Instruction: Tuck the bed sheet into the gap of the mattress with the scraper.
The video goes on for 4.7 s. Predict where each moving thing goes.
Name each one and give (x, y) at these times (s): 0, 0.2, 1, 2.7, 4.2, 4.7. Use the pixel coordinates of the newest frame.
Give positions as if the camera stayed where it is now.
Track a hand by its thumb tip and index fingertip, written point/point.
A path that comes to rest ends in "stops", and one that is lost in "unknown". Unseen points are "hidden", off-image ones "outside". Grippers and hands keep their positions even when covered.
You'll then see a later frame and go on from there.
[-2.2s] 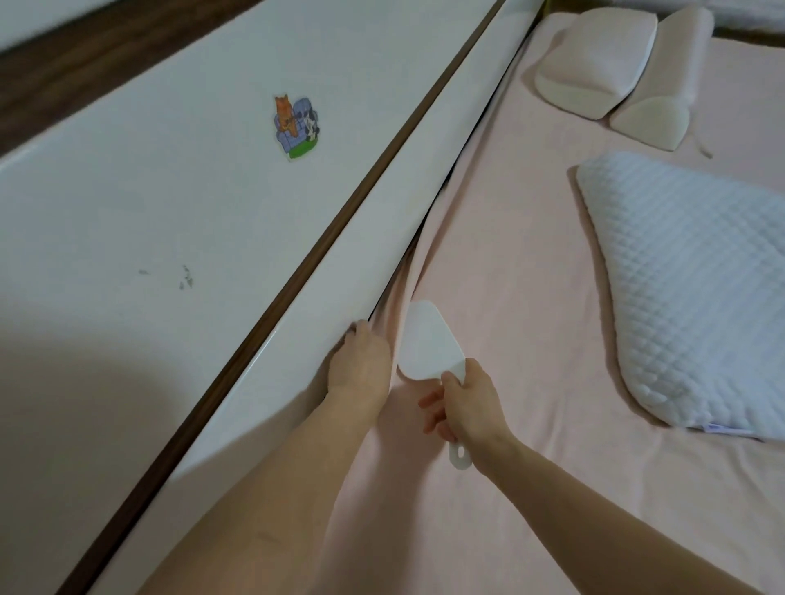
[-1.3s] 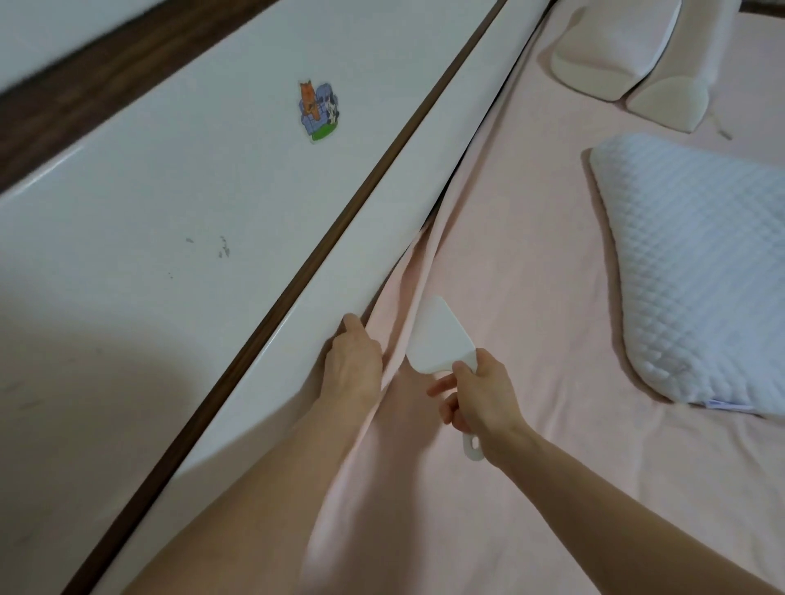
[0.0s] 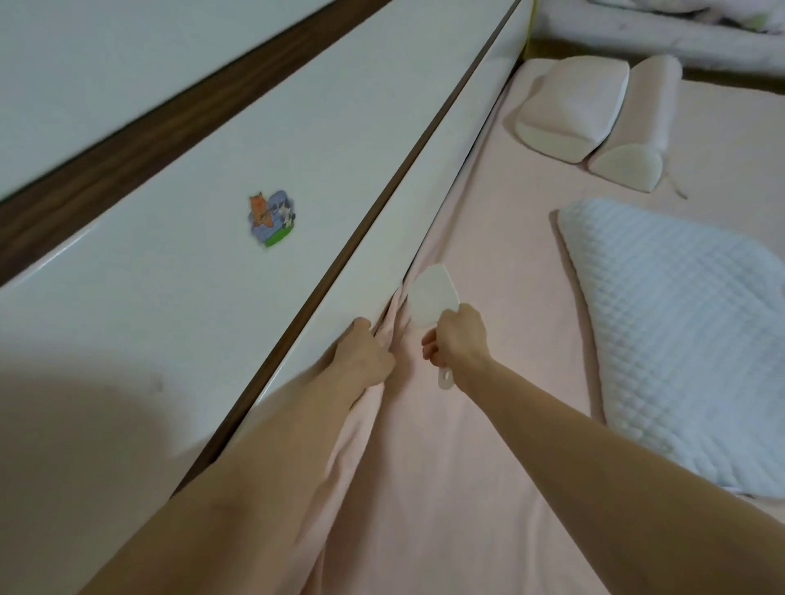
white plastic scraper: (434, 302) (450, 265) (454, 256) hidden hidden (349, 483)
pink bed sheet: (521, 325) (532, 300) (530, 319) (501, 325) (497, 519) (525, 546)
left hand: (385, 352)/(368, 324) (401, 302)/(393, 303) (388, 289)/(397, 273) (379, 404)/(363, 379) (327, 440)/(319, 417) (282, 491)/(278, 476)
right hand: (453, 328)/(436, 322) (469, 283)/(453, 283) (472, 284)/(454, 283) (388, 330)/(382, 327) (362, 376)/(369, 382) (433, 456)/(416, 465)

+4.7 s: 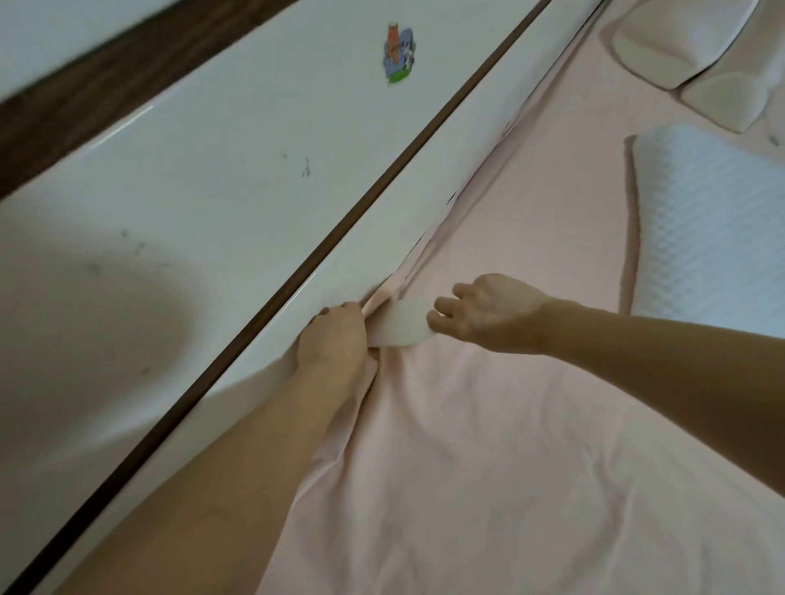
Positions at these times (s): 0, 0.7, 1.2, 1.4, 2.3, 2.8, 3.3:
white plastic scraper: (406, 321) (363, 365) (326, 414) (311, 434) hidden hidden (227, 559)
pink bed sheet: (540, 393) (549, 424) (494, 380) (506, 546) (439, 407) (432, 441) (478, 410)
left hand: (348, 322)/(344, 314) (316, 384)/(308, 380) (266, 462)/(260, 468) (221, 493)/(219, 486) (175, 576)/(174, 587) outside (211, 586)/(213, 580)
right hand: (482, 308)/(463, 319) (421, 332)/(403, 339) (332, 406)/(347, 404) (364, 430)/(353, 432) (240, 497)/(239, 484) (232, 542)/(237, 540) (317, 547)/(313, 550)

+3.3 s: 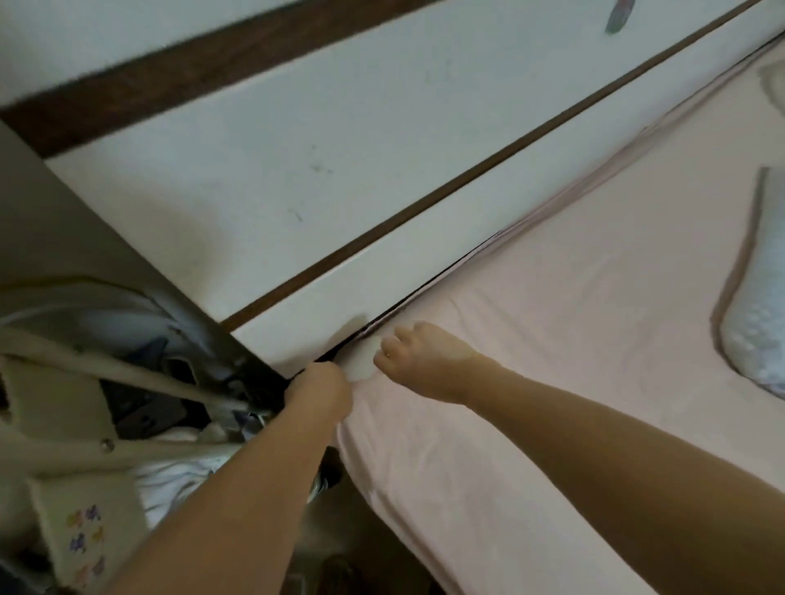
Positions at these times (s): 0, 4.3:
white plastic scraper: (363, 359) (347, 395)
pink bed sheet: (589, 319) (545, 359)
right hand: (431, 375)/(428, 376) (379, 393)/(383, 406)

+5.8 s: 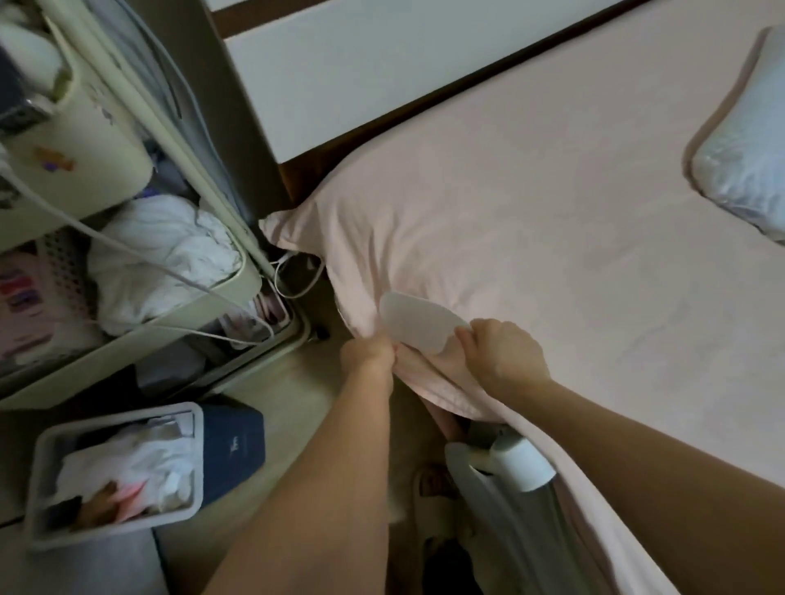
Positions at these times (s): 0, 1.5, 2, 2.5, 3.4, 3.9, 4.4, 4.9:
white plastic scraper: (424, 324) (654, 449) (578, 417) (663, 376) (588, 385) (662, 436) (648, 428) (470, 499)
pink bed sheet: (577, 245) outside (759, 346) (783, 334) (763, 365) outside outside (765, 419)
left hand: (385, 342)/(386, 347) (532, 385)/(521, 375) (495, 401)/(484, 395) (537, 360)/(543, 359) (478, 383)/(467, 381) (537, 395)/(525, 380) (535, 347)/(550, 342) (380, 434)/(367, 426)
right hand: (459, 321)/(472, 346) (700, 434)/(741, 480) (628, 406)/(620, 394) (727, 372)/(746, 409) (655, 404)/(644, 429) (714, 411)/(738, 440) (644, 480)/(665, 485) (490, 537)/(484, 538)

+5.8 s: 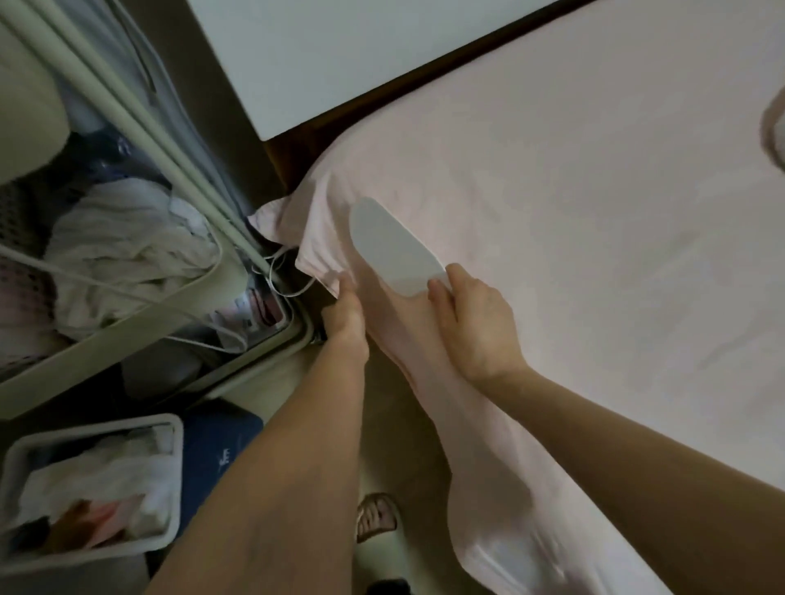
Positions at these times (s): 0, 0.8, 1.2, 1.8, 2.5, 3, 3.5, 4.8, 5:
white plastic scraper: (397, 250) (477, 271) (761, 594) outside outside outside outside hidden hidden
pink bed sheet: (577, 245) (667, 290) outside outside outside hidden outside hidden hidden
left hand: (344, 272)/(343, 301) (419, 347)/(439, 371) (525, 565)/(544, 570) outside outside outside outside outside outside
right hand: (434, 274)/(438, 298) (515, 309)/(528, 336) outside outside outside outside outside unknown

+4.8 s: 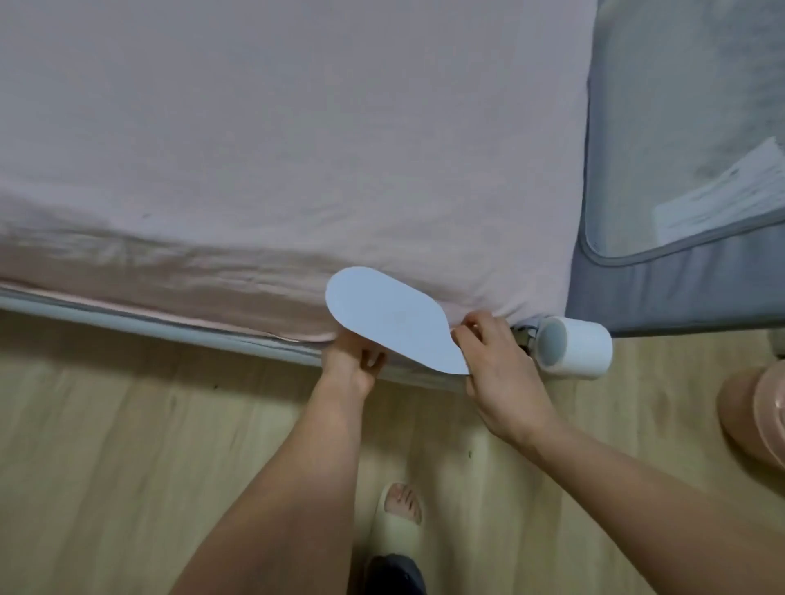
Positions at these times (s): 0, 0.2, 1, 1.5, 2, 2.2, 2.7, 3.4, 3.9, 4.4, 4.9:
white plastic scraper: (397, 319) (396, 344) (375, 308) (364, 322) (537, 214) (617, 86) (624, 53) (592, 224) outside (526, 91) hidden
pink bed sheet: (307, 153) (334, 156) (316, 169) (310, 175) outside stops
left hand: (371, 334)/(370, 324) (386, 368)/(382, 356) (375, 343)/(383, 342) (372, 378)/(380, 376) (399, 311)/(392, 327) (512, 168)/(496, 140) (532, 200)/(555, 154) (551, 206)/(561, 211) (479, 193)/(496, 140) (467, 354)/(468, 316) unknown
right hand: (476, 367)/(460, 349) (470, 379)/(461, 349) (445, 366)/(434, 339) (430, 359)/(424, 354) (560, 266)/(567, 242) (647, 162)/(630, 125) (635, 111)/(622, 107) (600, 242)/(591, 250) (541, 36)/(537, 7) (564, 135)/(552, 127) unknown

